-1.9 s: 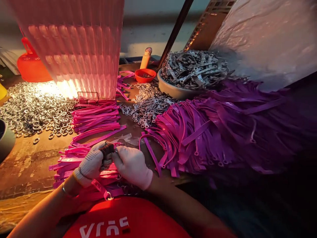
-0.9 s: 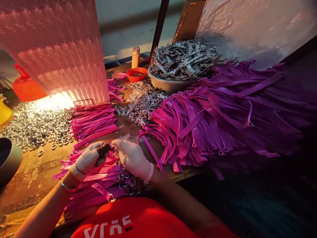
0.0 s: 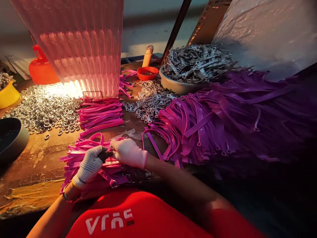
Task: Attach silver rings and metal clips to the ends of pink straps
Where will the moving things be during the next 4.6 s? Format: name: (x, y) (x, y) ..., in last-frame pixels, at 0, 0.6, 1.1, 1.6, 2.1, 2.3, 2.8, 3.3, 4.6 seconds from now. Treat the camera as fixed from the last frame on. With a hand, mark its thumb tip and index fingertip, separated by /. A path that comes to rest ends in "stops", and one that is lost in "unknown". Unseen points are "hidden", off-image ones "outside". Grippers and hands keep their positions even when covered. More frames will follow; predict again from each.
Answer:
pink strap: (99, 136) (104, 142) (96, 139) (96, 139) (96, 139) (96, 139) hidden hidden hidden
pink strap: (101, 127) (101, 127) (101, 127) (101, 127) (101, 127) (101, 127) (98, 126) (96, 129) (95, 136)
handful of silver rings: hidden hidden (99, 152) (99, 157) (104, 159) (107, 156) hidden hidden hidden
metal clip with ring: (111, 149) (124, 135) (124, 136) hidden hidden hidden hidden hidden hidden
metal clip with ring: hidden hidden (130, 107) (109, 139) (107, 150) (111, 149) (124, 124) (117, 129) (109, 147)
left hand: (110, 153)/(109, 158) (90, 146)/(92, 144) (96, 135)/(107, 136) (103, 143)/(106, 139) (110, 146)/(109, 155) (112, 147)/(110, 156) (119, 125)/(119, 127) (117, 133)/(118, 129) (108, 150)/(109, 155)
right hand: (111, 153)/(114, 149) (120, 146)/(125, 145) (135, 110)/(134, 110) (112, 139)/(106, 136) (112, 148)/(109, 147) (113, 149)/(116, 153) (122, 124)/(124, 131) (118, 128)/(118, 134) (110, 152)/(110, 144)

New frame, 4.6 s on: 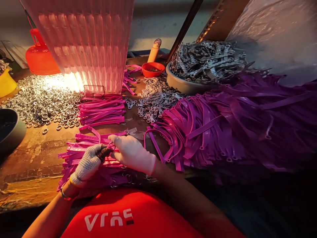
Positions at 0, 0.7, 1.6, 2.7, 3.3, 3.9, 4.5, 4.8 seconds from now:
pink strap: (96, 134) (105, 137) (104, 135) hidden hidden hidden hidden hidden
pink strap: hidden hidden (101, 124) (101, 124) (99, 124) (98, 134) (94, 138) (89, 141)
metal clip with ring: (110, 145) (122, 135) hidden hidden hidden hidden hidden hidden
metal clip with ring: hidden hidden (107, 141) (109, 144) (123, 127) (112, 138) (104, 151) (107, 154)
left hand: (110, 149)/(110, 154) (100, 142)/(100, 139) (103, 142)/(101, 134) (111, 143)/(106, 150) (122, 125)/(122, 122) (111, 135)/(106, 145) (106, 156)/(109, 158) (105, 157)/(109, 160)
right hand: (111, 151)/(111, 142) (114, 148)/(121, 145) (115, 131)/(110, 127) (111, 146)/(114, 147) (123, 128)/(120, 131) (117, 141)/(113, 138) (110, 154)/(106, 144) (110, 155)/(114, 151)

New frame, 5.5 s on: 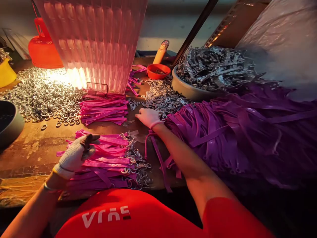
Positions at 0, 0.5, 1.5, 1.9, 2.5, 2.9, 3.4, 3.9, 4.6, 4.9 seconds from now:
pink strap: hidden hidden hidden (103, 117) (107, 130) (96, 137) (94, 135) (102, 141) (104, 138) hidden
handful of silver rings: hidden (96, 158) (108, 153) hidden hidden hidden hidden hidden (97, 157) (101, 157)
metal clip with ring: hidden (131, 117) (115, 144) (134, 128) (119, 130) (111, 147) (110, 152) (125, 137) (124, 136) hidden
metal clip with ring: hidden hidden hidden hidden hidden hidden hidden hidden (133, 117) (108, 143)
left hand: (93, 136)/(98, 138) (102, 145)/(103, 146) (115, 147)/(111, 150) (125, 124)/(125, 124) (116, 128)/(112, 135) (110, 155)/(111, 158) (109, 156)/(108, 161) (95, 147)/(95, 149) (104, 145)/(105, 143) (107, 143)/(105, 149)
right hand: (136, 116)/(139, 116) (132, 118)/(130, 117) (115, 148)/(114, 148) (134, 130)/(131, 135) (122, 135)/(117, 131) (115, 148)/(111, 144) (111, 155)/(114, 149) (118, 152)/(125, 149) (134, 117)/(132, 117) (110, 146)/(107, 141)

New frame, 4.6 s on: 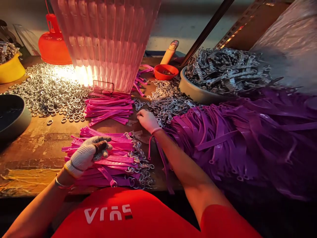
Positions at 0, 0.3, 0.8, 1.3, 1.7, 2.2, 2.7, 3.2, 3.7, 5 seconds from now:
pink strap: hidden hidden hidden (107, 109) (107, 109) (108, 128) (106, 131) (112, 139) (116, 137) hidden
handful of silver rings: (101, 153) (105, 154) (112, 149) hidden hidden hidden hidden hidden hidden hidden
metal clip with ring: (138, 116) (113, 140) (119, 141) (133, 127) (132, 129) (119, 136) (117, 145) (131, 136) (130, 133) hidden
metal clip with ring: hidden hidden hidden hidden hidden hidden hidden hidden (137, 103) (123, 129)
left hand: (108, 142)/(109, 141) (112, 141)/(110, 146) (118, 144)/(114, 146) (129, 111)/(130, 110) (128, 112)/(128, 113) (116, 142)/(115, 146) (114, 149)/(113, 152) (106, 143)/(106, 145) (98, 123)/(108, 128) (111, 147)/(115, 147)
right hand: (139, 117)/(136, 116) (114, 143)/(111, 139) (117, 143)/(118, 144) (132, 130)/(130, 131) (132, 132)/(128, 127) (123, 139)/(120, 136) (117, 149)/(118, 142) (123, 154)/(128, 150) (138, 105)/(138, 102) (112, 150)/(103, 146)

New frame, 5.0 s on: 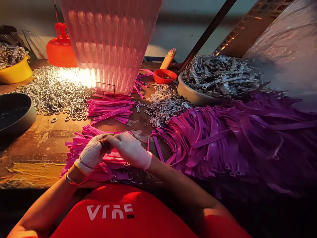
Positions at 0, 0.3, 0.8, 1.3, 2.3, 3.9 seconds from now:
pink strap: hidden hidden hidden (108, 108) (99, 130) (105, 132)
handful of silver rings: hidden (109, 150) (114, 142) hidden hidden hidden
metal clip with ring: (123, 128) (118, 138) (120, 135) (123, 135) (116, 138) (129, 133)
left hand: (112, 142)/(115, 143) (116, 139)/(114, 146) (122, 132)/(118, 135) (131, 109)/(130, 107) (116, 146)/(117, 147) (104, 112)/(104, 113)
right hand: (113, 145)/(105, 141) (119, 139)/(115, 130) (121, 136)/(123, 141) (124, 136)/(122, 136) (123, 138)/(118, 135) (133, 122)/(136, 121)

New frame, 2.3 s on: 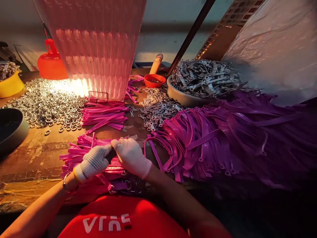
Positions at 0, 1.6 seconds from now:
pink strap: (95, 139) (101, 141)
metal clip with ring: (112, 147) (125, 140)
left hand: (112, 155)/(113, 157) (99, 121)/(99, 121)
right hand: (118, 147)/(114, 144) (129, 128)/(131, 127)

